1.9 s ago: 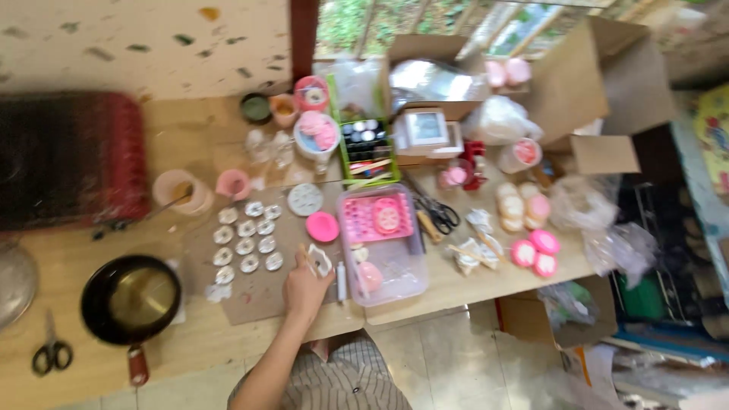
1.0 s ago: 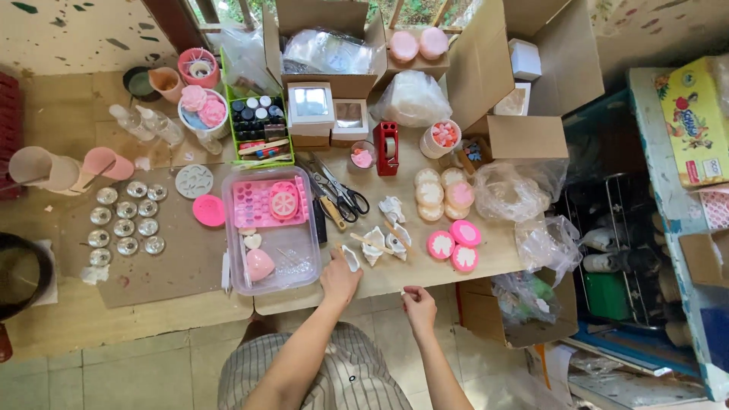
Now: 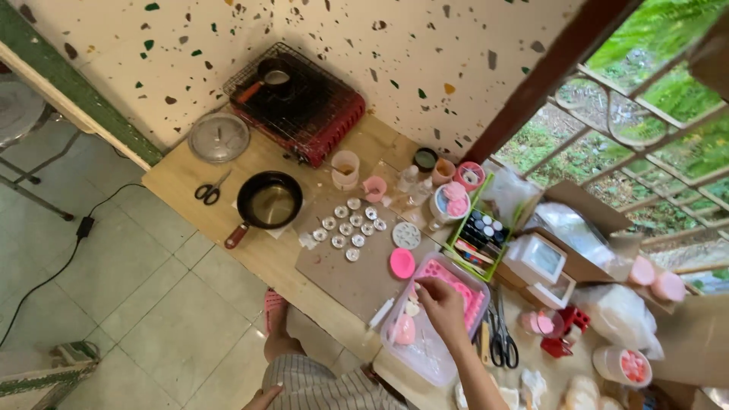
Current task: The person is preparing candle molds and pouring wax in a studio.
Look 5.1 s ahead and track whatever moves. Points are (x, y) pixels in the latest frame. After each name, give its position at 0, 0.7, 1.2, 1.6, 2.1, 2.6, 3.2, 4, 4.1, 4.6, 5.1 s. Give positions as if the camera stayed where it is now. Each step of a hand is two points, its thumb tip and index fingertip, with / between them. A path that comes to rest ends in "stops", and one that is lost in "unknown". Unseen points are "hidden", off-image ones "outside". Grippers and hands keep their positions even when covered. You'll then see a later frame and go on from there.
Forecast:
large black saucepan: (270, 200) (270, 200) (269, 194) (270, 198) (261, 185) (272, 195) (317, 158) (398, 142) (397, 142) (389, 144) (389, 147)
stained white paper sheet: (279, 228) (279, 228) (279, 228) (279, 228) (279, 228) (279, 228) (244, 190) (243, 131) stops
left hand: (288, 374)/(264, 387) (227, 249)/(229, 247) (249, 241)/(247, 244) (256, 255)/(261, 253) (226, 239)/(234, 216) (219, 233)/(231, 208) (234, 221)/(236, 215) (226, 211)/(218, 209) (225, 212)/(217, 209) (220, 217)/(212, 217) (218, 219)/(212, 219)
right hand: (418, 287)/(418, 282) (344, 152)/(347, 150) (341, 148)/(343, 147) (326, 216)/(326, 221) (241, 236)/(244, 240) (260, 244)/(261, 249) (311, 221)/(311, 225) (392, 195)/(394, 197) (390, 194)/(393, 198) (384, 193)/(386, 198) (384, 194)/(388, 199)

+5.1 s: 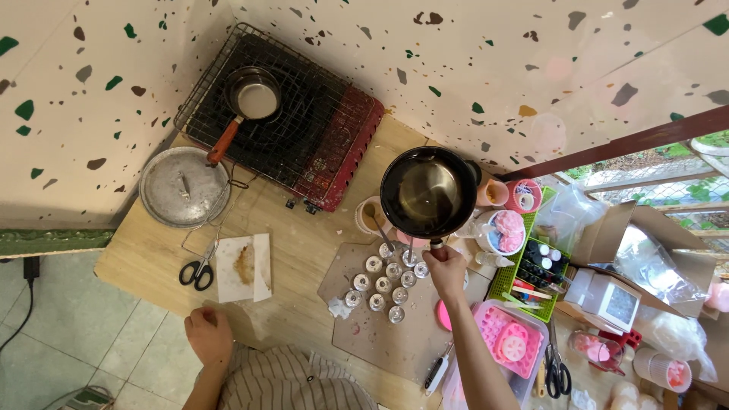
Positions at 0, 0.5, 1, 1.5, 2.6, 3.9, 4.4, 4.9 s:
large black saucepan: (428, 192) (427, 192) (429, 193) (432, 197) (494, 178) (441, 192) (436, 194) (450, 185)
left hand: (218, 310)/(209, 310) (217, 309)/(210, 307) (214, 278)/(212, 272) (190, 224)/(190, 216) (237, 144)/(224, 143) (224, 152)/(212, 139) (224, 152)/(211, 137) (235, 139)/(225, 145)
right hand: (427, 252)/(431, 257) (426, 254)/(431, 259) (427, 256)/(432, 262) (427, 259)/(431, 263) (476, 250)/(482, 253) (427, 256)/(431, 261) (426, 255)/(431, 259) (435, 257)/(440, 260)

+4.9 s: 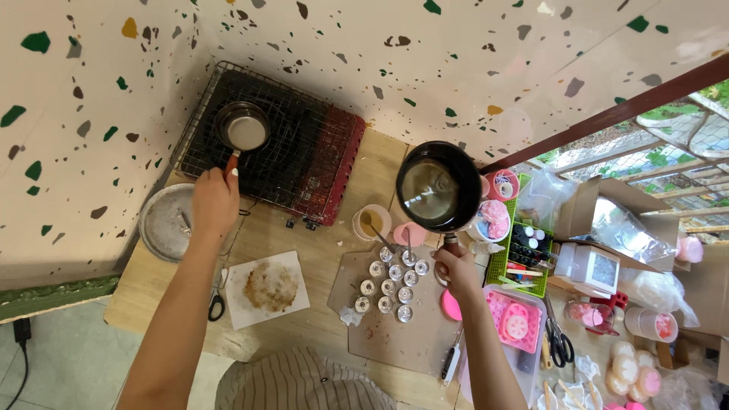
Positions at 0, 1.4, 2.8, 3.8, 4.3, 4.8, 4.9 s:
large black saucepan: (439, 187) (275, 132) (238, 122) stops
small pan with orange wooden handle: (244, 128) (183, 235) (263, 284) (285, 270) (279, 269) stops
stained white paper sheet: (267, 289) (267, 289) (307, 259) (304, 282) stops
left hand: (234, 172)/(225, 178) (180, 303)/(175, 309) (247, 343)/(240, 342) (277, 321)/(271, 322) (271, 318)/(264, 316) (257, 358)/(234, 352) (248, 377)/(226, 376)
right hand: (435, 255)/(441, 256) (288, 196)/(297, 199) (321, 264)/(327, 267) (421, 332)/(419, 330) (465, 339)/(465, 334) (489, 234)/(496, 225) (472, 224)/(481, 208)

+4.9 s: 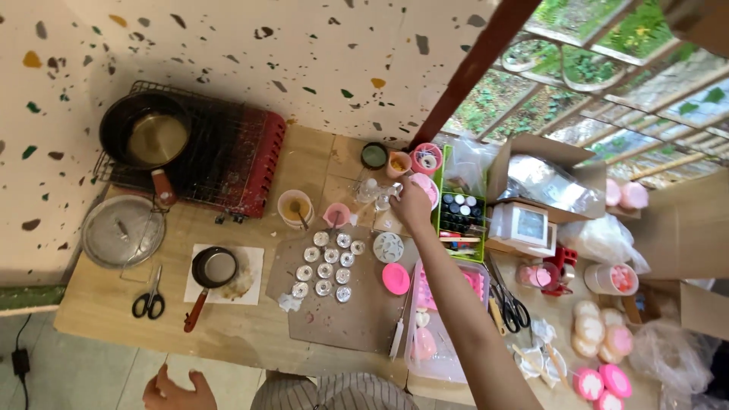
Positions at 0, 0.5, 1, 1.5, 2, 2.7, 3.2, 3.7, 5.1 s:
clear plastic bottle: (385, 198) (405, 219) (359, 351) (341, 350) (259, 290) (235, 267) (256, 252) (256, 242) (274, 218)
small white bottle cap: hidden hidden (384, 355) (372, 363) (381, 299) stops
clear plastic pipette: hidden hidden hidden hidden hidden (487, 211) (339, 204) (312, 232) (294, 218)
left hand: (189, 371)/(164, 371) (272, 330)/(260, 319) (356, 374)/(350, 335) (321, 373)/(319, 337) (263, 310)/(246, 284) (243, 274)/(221, 259) (254, 265)/(234, 245) (249, 257)/(232, 234) (256, 235)/(249, 208)
right hand: (392, 199)/(399, 183) (398, 228)/(407, 215) (378, 362)/(385, 340) (382, 356)/(379, 346) (396, 280)/(408, 277) (496, 220)/(492, 224) (339, 214)/(341, 209) (349, 233)/(345, 226) (311, 216)/(310, 213)

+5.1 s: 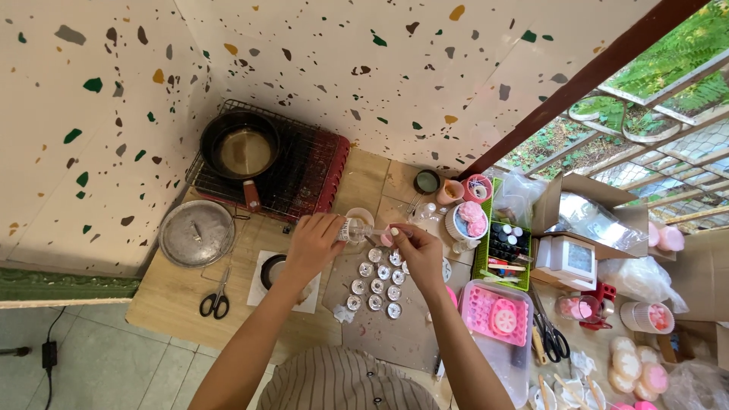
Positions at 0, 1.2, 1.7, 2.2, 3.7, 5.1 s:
clear plastic bottle: (350, 230) (329, 219) (331, 221) (349, 228) (332, 207) (352, 222)
clear plastic pipette: (378, 231) (398, 230) (404, 224) (380, 229) (402, 231) (392, 231)
left hand: (342, 244)/(344, 218) (330, 231)/(321, 209) (330, 235)/(323, 211) (342, 240)/(342, 216) (331, 221)/(326, 198) (343, 233)/(344, 209)
right hand: (396, 231)/(391, 228) (410, 227)/(407, 227) (423, 227)/(418, 226) (405, 231)/(400, 227) (414, 232)/(411, 232) (418, 242)/(416, 234)

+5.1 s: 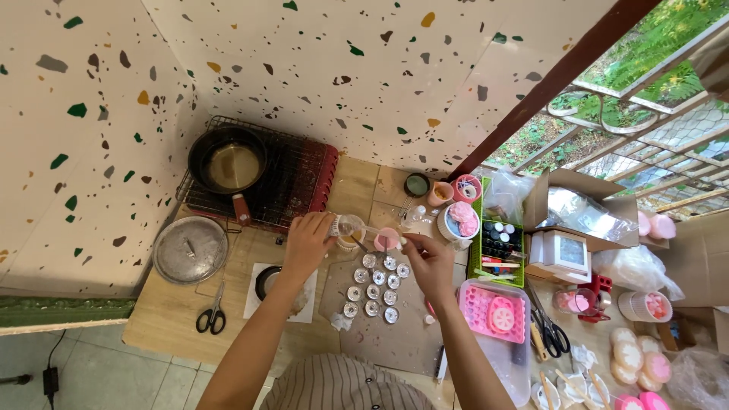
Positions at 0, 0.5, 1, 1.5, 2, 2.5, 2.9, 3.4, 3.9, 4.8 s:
clear plastic bottle: (342, 227) (352, 230) (359, 230) (327, 210) (322, 214) (321, 217) (322, 221) (332, 226) (348, 235) (327, 214)
left hand: (334, 239)/(332, 214) (341, 243)/(343, 220) (344, 241)/(347, 218) (324, 222)/(322, 201) (323, 227)/(315, 205) (323, 229)/(313, 207) (323, 233)/(314, 211) (328, 238)/(322, 215) (335, 246)/(338, 222) (328, 227)/(321, 205)
right hand: (407, 242)/(405, 235) (387, 241)/(387, 233) (391, 239)/(391, 230) (410, 238)/(407, 235) (391, 238)/(391, 235) (391, 241)/(391, 237) (397, 245)/(397, 242) (403, 248)/(404, 238) (384, 243)/(385, 239) (397, 236)/(399, 234)

